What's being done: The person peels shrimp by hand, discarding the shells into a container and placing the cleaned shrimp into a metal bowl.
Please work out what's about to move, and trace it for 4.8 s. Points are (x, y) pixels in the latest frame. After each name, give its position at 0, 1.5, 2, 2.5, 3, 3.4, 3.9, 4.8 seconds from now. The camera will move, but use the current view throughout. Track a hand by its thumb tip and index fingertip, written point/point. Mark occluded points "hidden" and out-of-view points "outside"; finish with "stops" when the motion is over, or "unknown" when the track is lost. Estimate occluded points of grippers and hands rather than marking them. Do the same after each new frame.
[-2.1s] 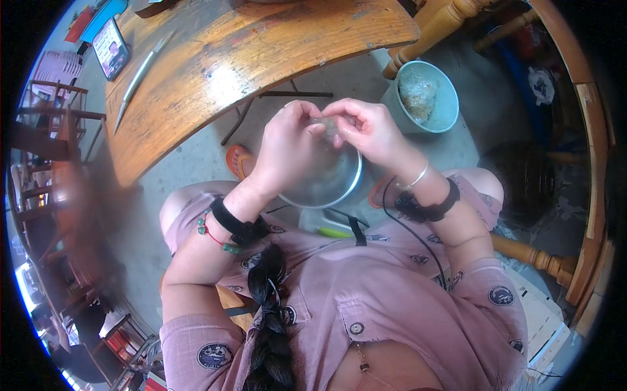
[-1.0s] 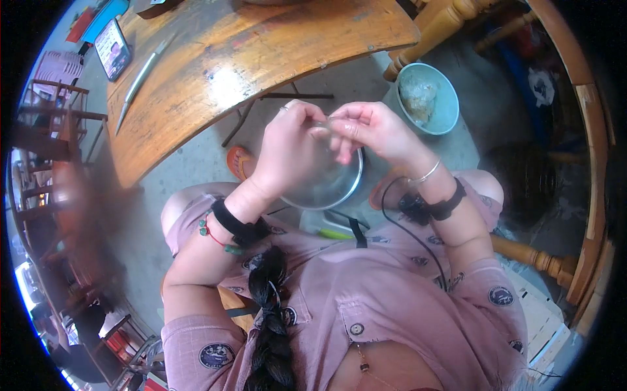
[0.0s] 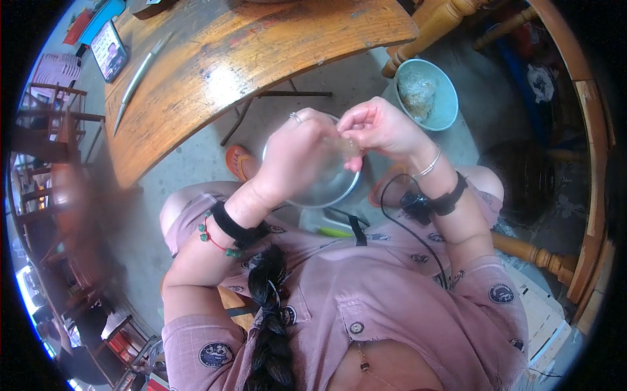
raw shrimp: (344, 146) (342, 132) (349, 137) (355, 146) (357, 153) (360, 158) (357, 164) (339, 138)
left hand: (325, 141)/(330, 133) (324, 132)/(331, 114) (328, 134)/(336, 122) (339, 147)/(343, 134) (337, 155)/(342, 141) (345, 160)/(353, 150) (337, 164)/(346, 153) (322, 138)/(323, 128)
right hand: (347, 134)/(337, 139) (343, 116)/(341, 120) (351, 120)/(341, 124) (357, 130)/(347, 133) (360, 143)/(352, 144) (357, 146)/(351, 145) (360, 153)/(352, 151) (349, 140)/(330, 126)

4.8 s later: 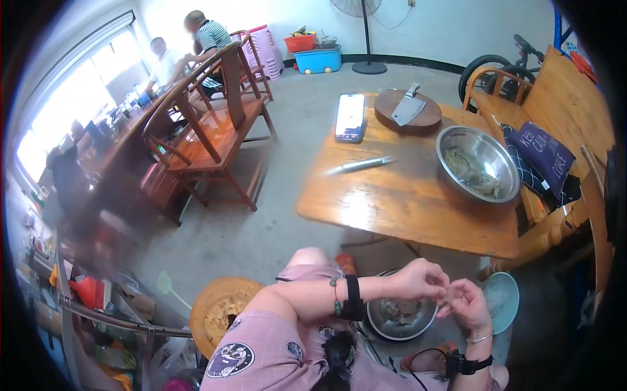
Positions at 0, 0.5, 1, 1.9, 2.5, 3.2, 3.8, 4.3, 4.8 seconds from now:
raw shrimp: (448, 295) (443, 287) (448, 292) (447, 291) (447, 277) (447, 279) (445, 279) stops
left hand: (441, 290)/(444, 286) (444, 281)/(447, 279) (442, 290)/(447, 279) (441, 291)/(444, 281) (441, 278)/(441, 273) (442, 278)/(441, 276) (440, 279)/(440, 287) stops
right hand: (452, 299)/(448, 287) (449, 282)/(450, 276) (455, 285)/(451, 284) (452, 281)/(449, 286) (449, 280)/(447, 272) (447, 282)/(445, 272) (448, 284)/(449, 274) stops

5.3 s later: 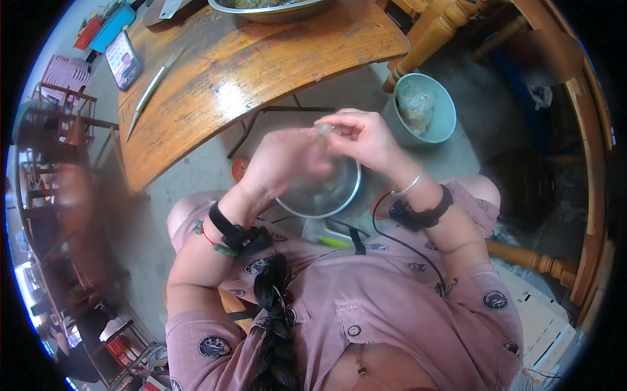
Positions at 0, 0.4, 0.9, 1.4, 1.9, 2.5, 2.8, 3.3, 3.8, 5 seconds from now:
raw shrimp: (322, 132) (325, 136) (327, 143) (324, 139) (333, 145) (333, 152) (317, 137) (310, 131) (323, 138) (314, 163)
left hand: (311, 130)/(324, 136) (314, 134)/(323, 144) (320, 149)/(318, 148) (318, 141)/(316, 132) (326, 146)/(335, 132) (319, 152)/(328, 141) (312, 140)/(320, 144) (307, 133)/(318, 140) (316, 142)/(321, 152) (311, 154)/(311, 163)
right hand: (332, 135)/(320, 124) (336, 136)/(325, 125) (337, 148)/(330, 138) (330, 129)/(322, 130) (335, 135)/(328, 136) (343, 116)/(338, 116) (391, 76)/(394, 87) (416, 91)/(418, 85) (328, 142)/(321, 131) (322, 161)/(315, 147)

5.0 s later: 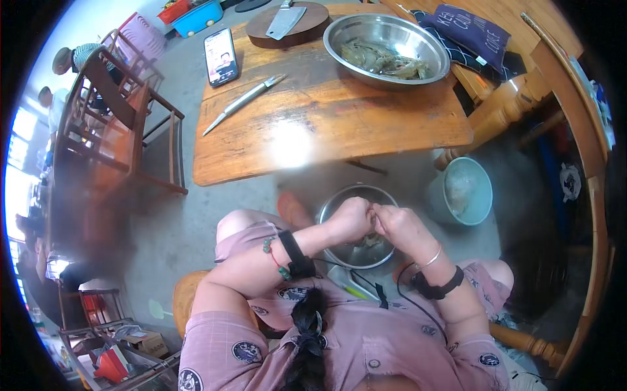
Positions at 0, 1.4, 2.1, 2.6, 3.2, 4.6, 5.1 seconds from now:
raw shrimp: (372, 219) (376, 210) (380, 210) (385, 214) (390, 204) (395, 190) (396, 189)
left hand: (372, 211)/(368, 218) (378, 204)/(374, 216) (379, 203)/(378, 214) (381, 205)/(379, 217) (383, 198)/(382, 197) (392, 199)/(388, 214) (395, 196)/(387, 213)
right hand: (380, 220)/(377, 206) (386, 212)/(380, 202) (390, 205)/(382, 194) (390, 205)/(385, 203) (397, 192)/(389, 190) stops

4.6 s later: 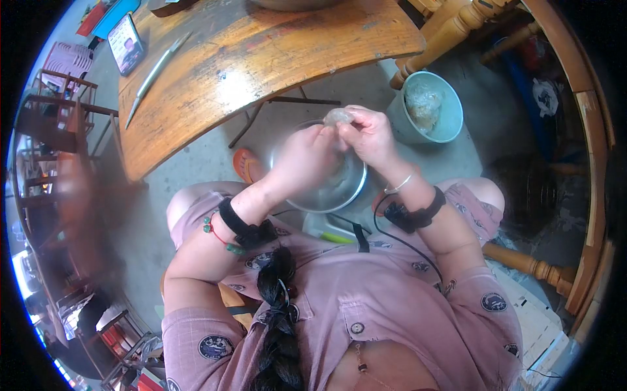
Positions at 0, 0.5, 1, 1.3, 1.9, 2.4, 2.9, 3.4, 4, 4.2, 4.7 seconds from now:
raw shrimp: (338, 117) (338, 116) (343, 122) (343, 118) (343, 135) (336, 140) (333, 135) (327, 147) stops
left hand: (336, 129)/(336, 148) (337, 126)/(333, 147) (329, 122)/(325, 142) (331, 118)/(328, 142) (326, 114)/(322, 140) (330, 131)/(329, 152) (327, 134)/(328, 150) (326, 139)/(323, 155) (328, 141)/(324, 158) (325, 139)/(321, 155) (331, 141)/(325, 160)
right hand: (338, 123)/(329, 121) (336, 121)/(326, 119) (344, 125)/(337, 112) (342, 124)/(329, 118) (346, 113)/(336, 110) (434, 108)/(435, 103) (385, 105)/(380, 96) (336, 147)/(328, 135) (336, 147)/(336, 142) (337, 143)/(330, 135) (341, 142)/(332, 135)

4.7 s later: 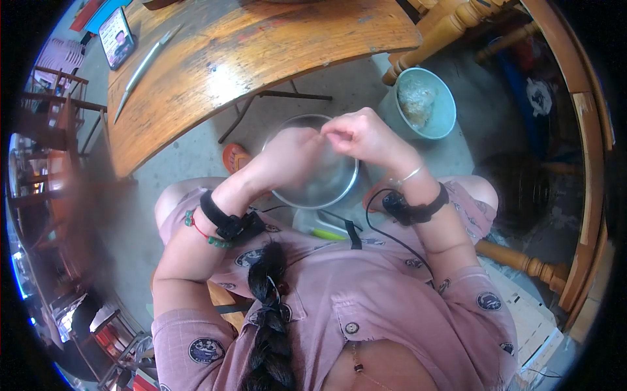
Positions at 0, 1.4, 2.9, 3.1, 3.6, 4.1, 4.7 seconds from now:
raw shrimp: (322, 143) (334, 115) (325, 139) (327, 137) (330, 150) (321, 159) hidden
left hand: (323, 136)/(316, 155) (320, 108)/(322, 128) (321, 130)/(314, 150) (321, 128)/(315, 148) (329, 146)/(320, 163) (314, 159)/(310, 157) (320, 157)/(316, 151)
right hand: (333, 137)/(325, 129) (328, 117)/(317, 110) (376, 85)/(375, 82) (420, 66)/(419, 74) (444, 84)/(446, 84) outside outside

